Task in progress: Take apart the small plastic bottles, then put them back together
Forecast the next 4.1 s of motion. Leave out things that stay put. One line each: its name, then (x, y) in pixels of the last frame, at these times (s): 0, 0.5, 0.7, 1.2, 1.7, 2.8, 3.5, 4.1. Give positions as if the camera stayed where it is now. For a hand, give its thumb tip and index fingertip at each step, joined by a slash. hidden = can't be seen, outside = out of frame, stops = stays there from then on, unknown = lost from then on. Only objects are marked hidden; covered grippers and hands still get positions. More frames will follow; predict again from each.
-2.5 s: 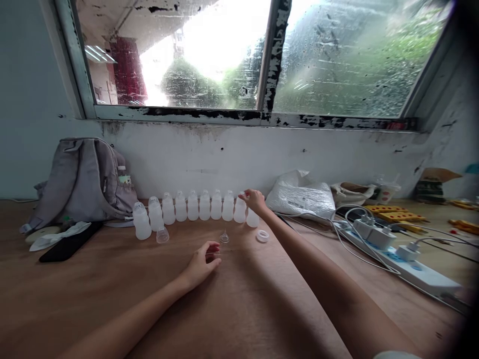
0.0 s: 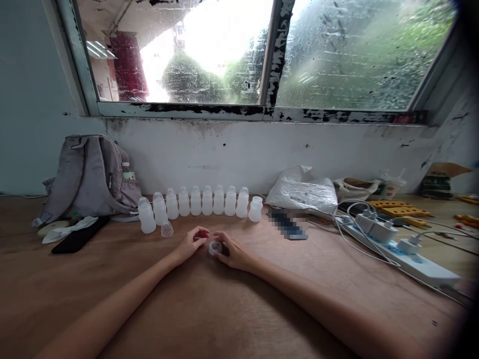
translucent baby bottle body: (255, 209) (255, 209) (255, 209) (255, 209) (255, 209) (257, 209) (260, 206) (236, 225)
clear silicone nipple: (207, 239) (214, 243) (216, 240) (226, 238) (228, 238) (217, 235) (218, 233) (214, 227)
white screw collar ring: (214, 247) (217, 245) (219, 241) (228, 238) (228, 239) (223, 235) (223, 232) (219, 227)
left hand: (207, 238)/(210, 234) (217, 239)/(216, 240) (219, 234)/(218, 238) (227, 238)/(225, 236) (227, 243)/(226, 239) (218, 227)/(218, 237) (220, 229)/(218, 231) (215, 226)/(213, 228)
right hand: (217, 255)/(213, 237) (216, 255)/(215, 238) (222, 243)/(220, 237) (229, 237)/(231, 235) (229, 239)/(231, 237) (249, 221)/(254, 215) (255, 213)/(264, 208) (239, 231)/(235, 219)

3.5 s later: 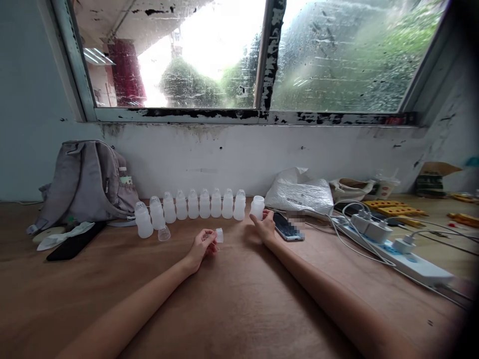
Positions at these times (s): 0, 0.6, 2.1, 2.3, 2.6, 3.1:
translucent baby bottle body: (257, 208) (232, 228) (223, 231) stops
clear silicone nipple: (214, 236) (210, 231) (200, 228) stops
white screw collar ring: (219, 235) (215, 230) (206, 228) stops
left hand: (217, 233)/(215, 235) (212, 229)/(210, 232) (201, 224)/(201, 227) (202, 226)/(202, 225) (207, 233)/(206, 224) (209, 236)/(206, 227)
right hand: (252, 216)/(261, 210) (236, 234)/(231, 221) (227, 227)/(224, 225) (227, 226)/(225, 228) (231, 222)/(228, 229) (231, 222)/(229, 227)

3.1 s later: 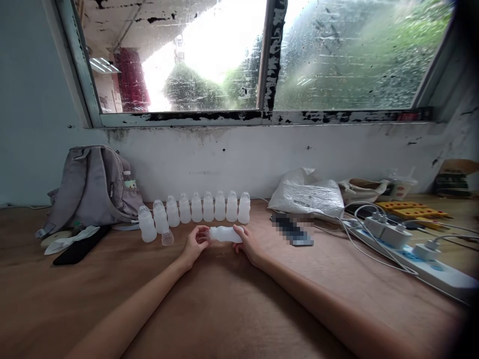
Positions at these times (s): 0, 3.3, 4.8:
clear dome bottle cap: (168, 238) (168, 238) (207, 238)

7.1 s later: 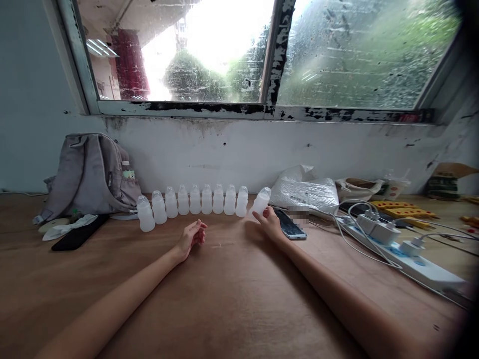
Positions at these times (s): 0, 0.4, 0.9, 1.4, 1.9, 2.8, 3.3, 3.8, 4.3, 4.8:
translucent baby bottle body: (260, 205) (255, 207) (254, 207) (254, 206) (255, 206) (255, 206) (255, 206) (233, 220) (226, 227) (224, 228)
clear silicone nipple: (266, 191) (258, 192) (257, 192) (257, 192) (257, 192) (257, 192) (257, 192) (215, 214) (205, 234) (202, 232)
white screw collar ring: (264, 196) (257, 197) (257, 197) (256, 197) (256, 197) (256, 197) (256, 197) (221, 216) (212, 231) (210, 231)
clear dome bottle cap: (266, 192) (258, 193) (257, 193) (257, 192) (257, 193) (257, 193) (257, 193) (216, 214) (204, 235) (201, 233)
left hand: (200, 220)/(206, 228) (202, 223)/(206, 229) (204, 224)/(207, 230) (204, 224)/(206, 230) (205, 225)/(208, 231) (220, 253)/(222, 240) (220, 253)/(222, 240) (214, 243)/(215, 224) (214, 239)/(211, 224) (210, 232)/(208, 230)
right hand: (254, 213)/(260, 207) (251, 216)/(257, 209) (250, 215)/(257, 209) (250, 214)/(264, 205) (249, 218)/(251, 222) (240, 223)/(240, 225) (249, 214)/(258, 210) (234, 224)/(238, 213) (229, 233)/(226, 219) (227, 236)/(225, 220)

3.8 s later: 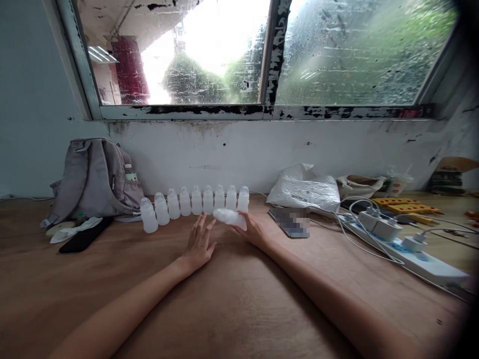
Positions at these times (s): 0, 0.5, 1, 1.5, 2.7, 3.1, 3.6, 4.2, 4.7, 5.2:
translucent baby bottle body: (235, 219) (228, 226) (226, 228) (230, 225) (209, 258) (214, 262) (219, 263) (219, 251) (217, 259) (209, 247)
clear silicone nipple: (217, 213) (207, 233) (205, 232) (208, 218) (227, 229) (231, 230) (230, 227) (226, 218) (230, 216) (220, 215)
white screw collar ring: (223, 215) (214, 230) (212, 231) (215, 220) (223, 237) (226, 240) (227, 239) (223, 228) (227, 228) (217, 223)
clear dome bottle cap: (218, 213) (207, 234) (204, 232) (208, 218) (227, 230) (232, 228) (246, 225) stops
left hand: (217, 242)/(217, 224) (216, 238)/(213, 224) (212, 231)/(210, 229) (213, 231)/(211, 223) (216, 233)/(231, 249) (219, 237)/(235, 250) (224, 250)/(234, 246) (230, 253)/(227, 243) (218, 255)/(232, 256) (212, 246)/(223, 245)
right hand: (236, 224)/(240, 212) (231, 232)/(228, 218) (229, 235)/(226, 219) (229, 232)/(227, 218) (226, 218)/(236, 229) (233, 214)/(240, 228) (241, 219)/(250, 219) (215, 224)/(225, 232) (221, 223)/(219, 229) (225, 221)/(223, 223)

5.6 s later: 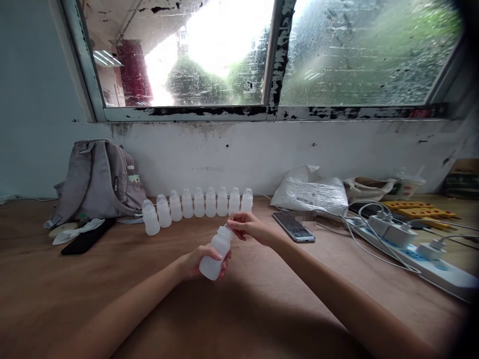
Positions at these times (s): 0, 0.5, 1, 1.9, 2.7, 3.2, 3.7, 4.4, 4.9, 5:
translucent baby bottle body: (215, 257) (216, 261) (211, 246) (221, 230) (266, 212) stops
clear silicone nipple: (228, 224) (232, 228) (232, 220) (231, 235) stops
left hand: (219, 258)/(228, 257) (222, 259)/(232, 257) (214, 237)/(224, 244) (219, 234)/(217, 223) (227, 259)/(231, 249) (234, 248)/(229, 228) (230, 239)/(228, 232) stops
right hand: (229, 222)/(229, 229) (233, 222)/(234, 226) (235, 212)/(233, 215) (222, 227)/(221, 219) (260, 216)/(266, 208) (258, 211)/(271, 198) (228, 237)/(229, 235) (230, 239)/(230, 239) (230, 242)/(228, 235) (231, 242)/(228, 235)

